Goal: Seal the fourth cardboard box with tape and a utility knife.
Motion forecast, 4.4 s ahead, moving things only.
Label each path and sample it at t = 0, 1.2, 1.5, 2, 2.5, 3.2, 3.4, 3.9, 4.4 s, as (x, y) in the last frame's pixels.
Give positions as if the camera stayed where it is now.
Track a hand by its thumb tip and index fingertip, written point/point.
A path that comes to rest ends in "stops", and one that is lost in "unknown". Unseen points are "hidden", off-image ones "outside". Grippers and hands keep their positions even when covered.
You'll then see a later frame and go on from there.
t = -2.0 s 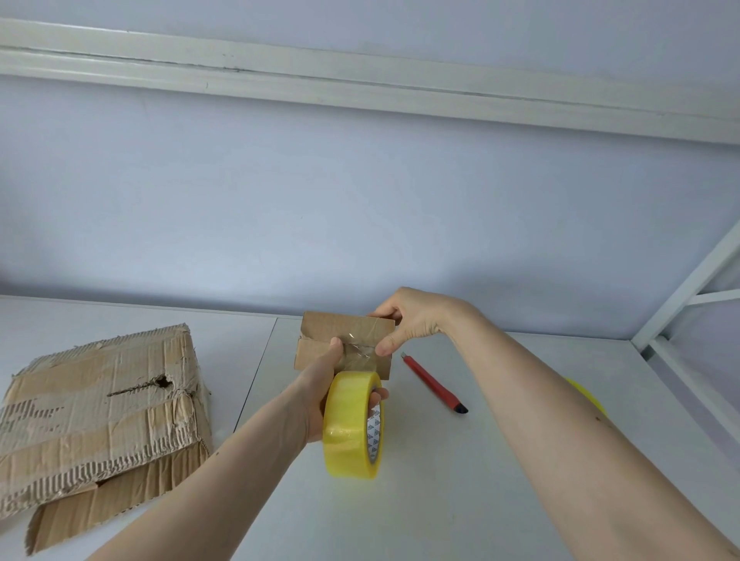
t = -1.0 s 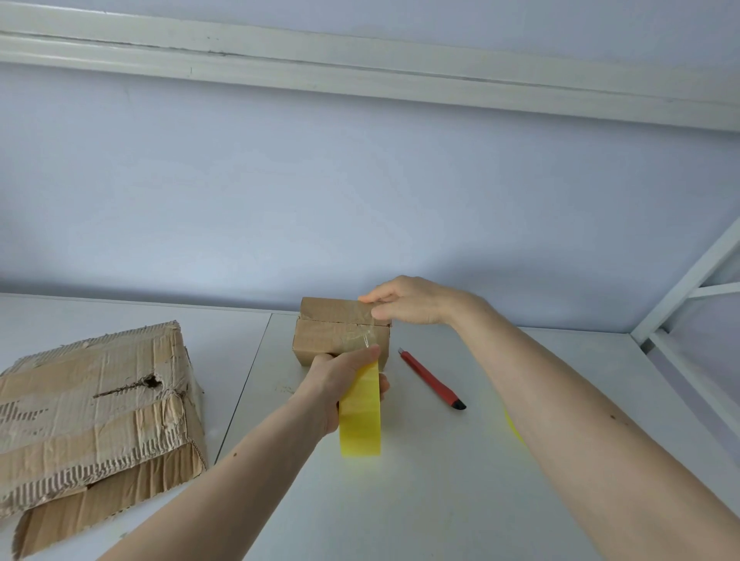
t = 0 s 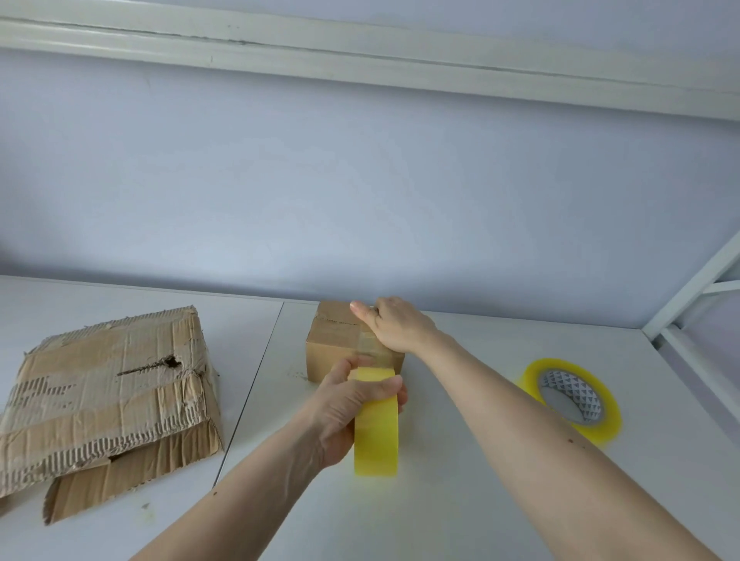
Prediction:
small brown cardboard box: (350, 341) (361, 346) (361, 346) (357, 346) (368, 342) (362, 358) stops
yellow tape roll: (376, 421) (381, 416) (380, 418) (366, 424) (356, 420) (347, 422) (340, 436) (347, 446) (355, 428)
red utility knife: hidden (416, 379) (441, 334) (388, 323) (401, 301) (379, 351) (379, 332) (353, 377) (411, 397)
left hand: (404, 390)/(382, 365) (411, 391)/(387, 366) (409, 390)/(385, 364) (397, 399)/(390, 372) (386, 417)/(373, 363) (384, 414)/(355, 363) (378, 406)/(361, 385) (381, 418)/(368, 392) (400, 439)/(343, 385)
right hand: (352, 299)/(379, 328) (422, 344)/(438, 354) (435, 322)/(454, 327) (361, 345)/(384, 311) (414, 298)/(411, 300) (358, 353)/(390, 368) (358, 341)/(385, 350) (353, 350)/(356, 375) (365, 371)/(382, 392)

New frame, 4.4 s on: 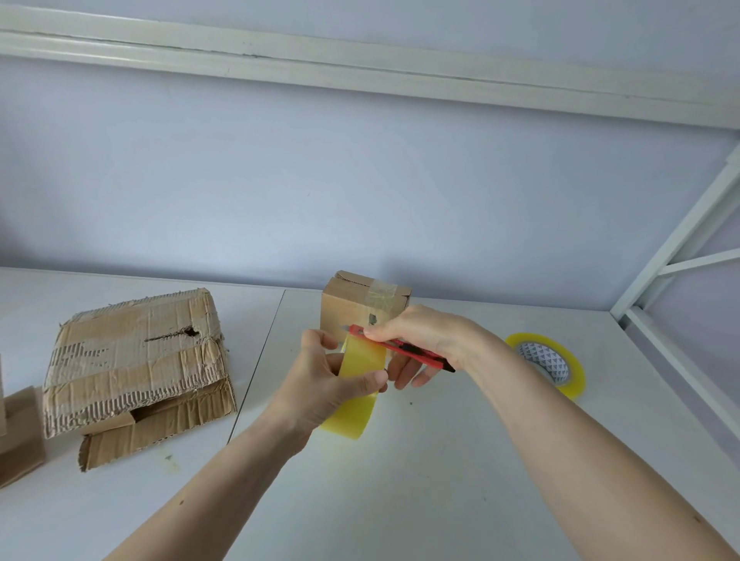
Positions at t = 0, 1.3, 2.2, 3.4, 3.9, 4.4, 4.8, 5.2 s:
small brown cardboard box: (363, 305) (354, 325) (335, 366) (330, 367) (329, 370) (327, 370) (326, 369) (344, 361)
yellow tape roll: (354, 387) (448, 415) (460, 394) stops
red utility knife: (401, 348) (448, 421) (467, 407) stops
left hand: (392, 379)/(343, 344) (367, 343)/(356, 284) (314, 329)/(322, 318) (316, 321)/(320, 319) (318, 319)/(311, 331) (318, 318)/(310, 330) (319, 317)/(310, 332) (304, 298)/(321, 314)
right hand: (362, 333)/(377, 354) (411, 408)/(430, 381) (347, 307)/(357, 320) (331, 328)/(339, 333) (338, 303)/(353, 329) (337, 312)/(352, 323) (338, 319)/(347, 322) (345, 302)/(372, 342)

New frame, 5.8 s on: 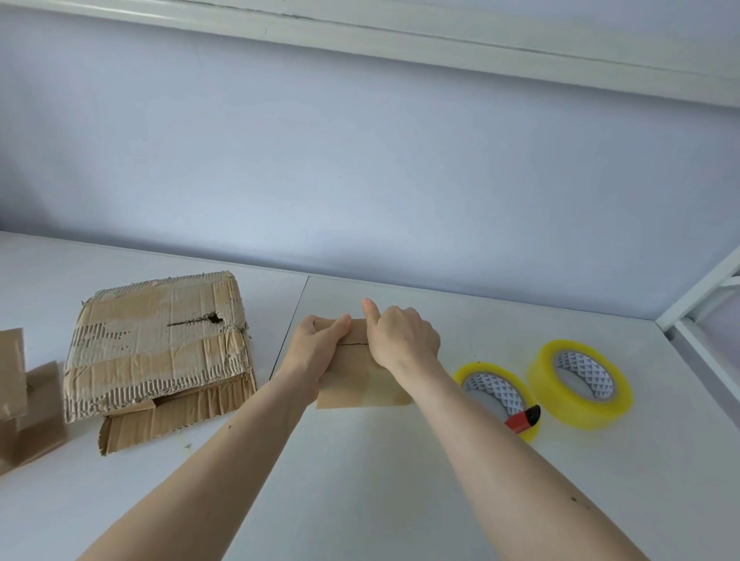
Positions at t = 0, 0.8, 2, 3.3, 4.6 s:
yellow tape roll: (495, 403) (495, 403) (495, 403) (495, 403) (482, 416)
red utility knife: (518, 422) (518, 422) (518, 422) (518, 422) (485, 454)
left hand: (351, 313)/(340, 329) (353, 304)/(351, 324) (356, 314)/(339, 325) (340, 316)/(331, 330) (366, 329)/(344, 333)
right hand: (373, 296)/(390, 321) (367, 330)/(384, 320) (377, 318)/(398, 308) (368, 316)/(399, 312) (439, 432)/(473, 413)

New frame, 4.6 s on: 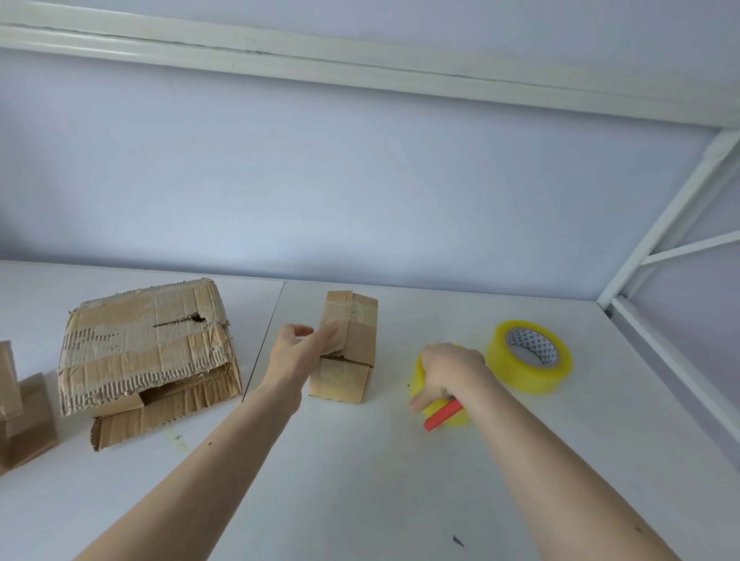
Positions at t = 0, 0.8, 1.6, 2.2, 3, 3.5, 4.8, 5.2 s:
small brown cardboard box: (345, 346) (366, 360) (367, 351) (364, 351) (367, 352) (364, 337) stops
yellow tape roll: (445, 387) (468, 364) (448, 385) (448, 385) (452, 389) (434, 301) (381, 333) (373, 433)
red utility knife: (445, 413) (463, 369) (439, 403) (439, 403) (439, 400) (475, 307) (410, 223) (389, 246)
left hand: (337, 316)/(318, 325) (350, 348)/(337, 296) (340, 319)/(337, 299) (367, 313)/(342, 297) (366, 305)/(362, 288) (379, 255)/(411, 289) (398, 295)/(389, 268) (394, 361)/(386, 362)
right hand: (408, 404)/(436, 384) (443, 351)/(463, 339) (360, 303)/(354, 295) (366, 307)/(364, 302) (411, 365)/(436, 365) (443, 259)/(447, 264) (401, 210)/(411, 233) (389, 241)/(400, 259)

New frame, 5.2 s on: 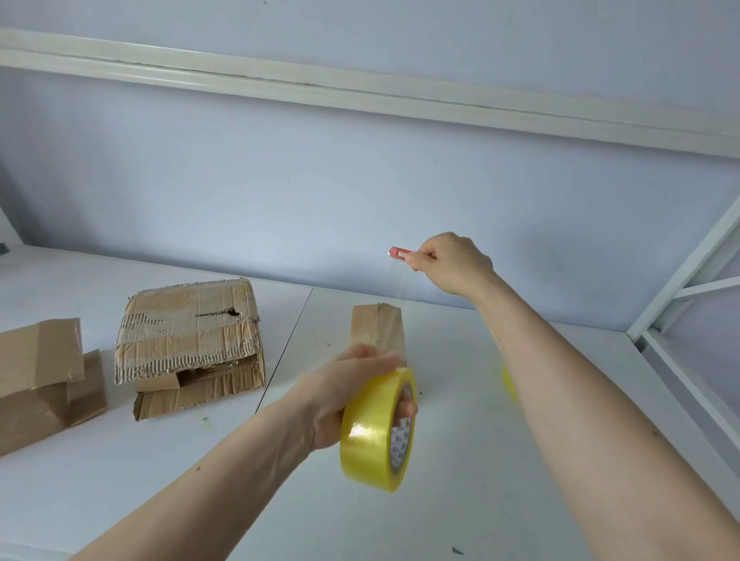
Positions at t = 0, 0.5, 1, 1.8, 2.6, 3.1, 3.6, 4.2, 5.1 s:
small brown cardboard box: (378, 335) (378, 335) (378, 335) (381, 336) (388, 338) (380, 347) (375, 331) (382, 297) (384, 277)
yellow tape roll: (379, 428) (377, 444) (384, 446) (381, 443) (381, 441) (381, 448) (371, 421) (375, 394) (376, 364)
red utility knife: (404, 254) (381, 284) (380, 301) (379, 302) (435, 346) stops
left hand: (405, 364)/(397, 365) (399, 382)/(393, 402) (406, 398)/(400, 407) (385, 355)/(397, 401) (379, 345)/(399, 393) (363, 349)/(402, 396) (395, 369)/(401, 378) (391, 346)/(387, 351) (384, 299)/(397, 332)
right hand: (410, 255)/(420, 273) (385, 280)/(405, 293) (380, 300)/(400, 309) (368, 301)/(377, 310) (416, 325)/(412, 303) (385, 339)/(370, 326) (401, 299)/(373, 310) (404, 276)/(399, 290) (395, 247)/(398, 273)

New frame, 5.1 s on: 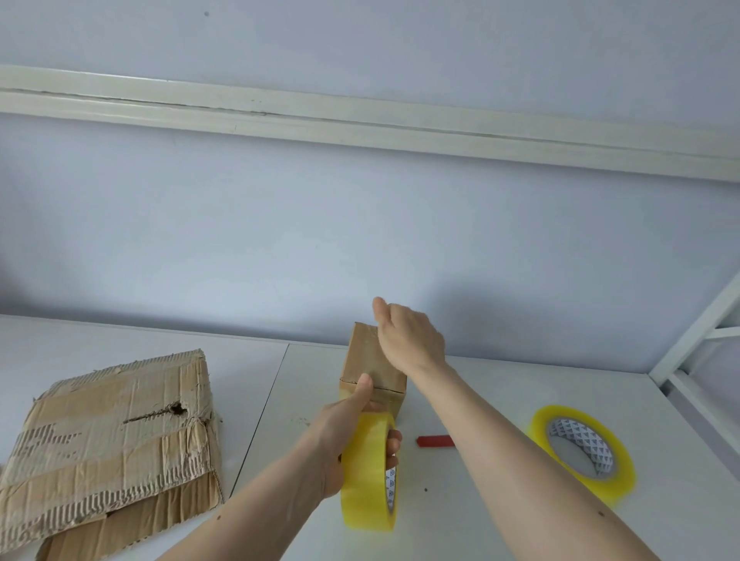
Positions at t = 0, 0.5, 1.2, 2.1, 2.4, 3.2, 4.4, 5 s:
small brown cardboard box: (373, 368) (378, 365) (372, 366) (373, 393) (376, 396) (377, 401) (380, 382) (376, 370)
yellow tape roll: (369, 471) (372, 454) (374, 461) (364, 521) (368, 513) (375, 505) (383, 485) (374, 480)
left hand: (375, 376)/(392, 416) (380, 373)/(395, 409) (400, 420)/(390, 403) (394, 436)/(393, 467) (388, 423)/(389, 455) (399, 444)/(401, 454) (404, 431)/(413, 441) (396, 405)/(396, 424)
right hand: (384, 301)/(390, 333) (377, 306)/(381, 315) (381, 329)/(380, 337) (383, 331)/(389, 346) (385, 339)/(389, 357) (365, 341)/(374, 328) (405, 332)/(375, 346) (411, 327)/(406, 344)

